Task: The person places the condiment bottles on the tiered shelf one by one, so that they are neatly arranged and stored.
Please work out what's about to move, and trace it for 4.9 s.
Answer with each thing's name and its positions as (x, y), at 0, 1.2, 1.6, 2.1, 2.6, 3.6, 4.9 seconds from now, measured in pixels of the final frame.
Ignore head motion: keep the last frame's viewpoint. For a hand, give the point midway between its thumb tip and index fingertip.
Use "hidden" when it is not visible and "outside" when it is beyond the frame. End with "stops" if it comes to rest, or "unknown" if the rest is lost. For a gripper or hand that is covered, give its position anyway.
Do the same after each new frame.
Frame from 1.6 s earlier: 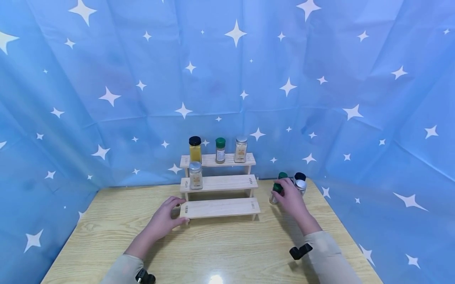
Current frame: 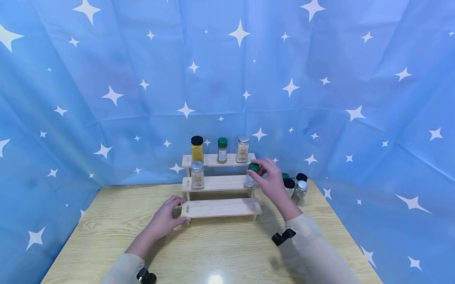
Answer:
small green-capped spice bottle: (251, 175) (225, 174) stops
right hand: (255, 167) (226, 167) (226, 167) (229, 168) (247, 175) (303, 182) (306, 188)

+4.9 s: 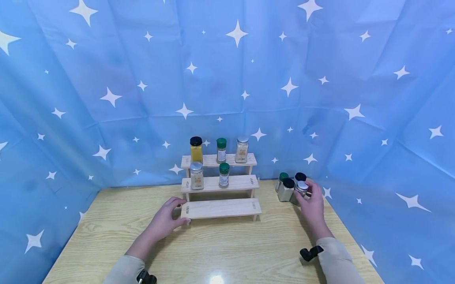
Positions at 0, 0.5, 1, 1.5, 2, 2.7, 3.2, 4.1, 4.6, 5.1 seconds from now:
silver-lidded glass jar of green herbs: (299, 192) (298, 198) (288, 193) (276, 184) (263, 177) (247, 174) (243, 174) stops
right hand: (306, 187) (306, 191) (294, 188) (281, 178) (268, 171) (252, 166) (248, 168) (259, 172) (283, 178) (293, 182)

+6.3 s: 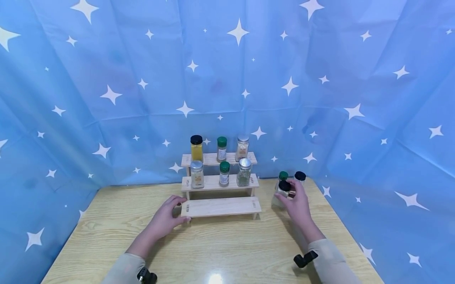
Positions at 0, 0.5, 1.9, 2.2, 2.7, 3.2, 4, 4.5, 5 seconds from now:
black-capped jar of pale green powder: (281, 193) (269, 192) (203, 199) (200, 199) stops
right hand: (286, 188) (274, 188) (204, 197) (202, 196) (200, 197) (209, 195) (285, 184) (288, 177) (287, 175)

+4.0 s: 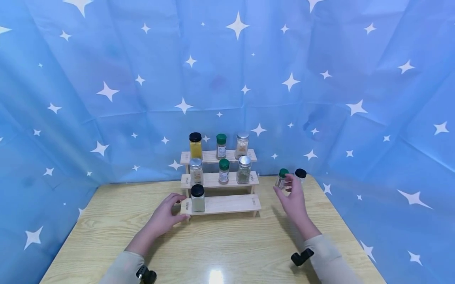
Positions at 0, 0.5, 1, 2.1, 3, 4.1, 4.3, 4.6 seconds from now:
small green-capped spice bottle: (281, 178) (281, 178) (281, 178) (274, 188) (234, 196) (225, 197) stops
right hand: (285, 181) (288, 175) (288, 173) (281, 182) (239, 191) (229, 192) (229, 192) (234, 194)

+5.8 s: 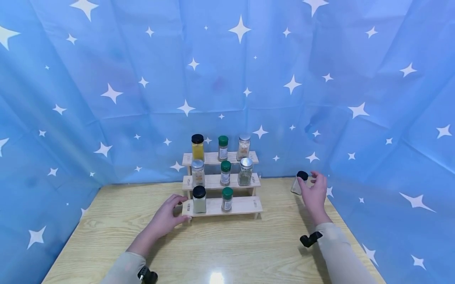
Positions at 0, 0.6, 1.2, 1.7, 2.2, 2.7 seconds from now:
black-capped jar of white powder: (299, 182) (300, 182) (298, 185) (285, 188) (269, 192) (252, 197)
right hand: (311, 175) (307, 175) (304, 177) (291, 181) (275, 186) (257, 190)

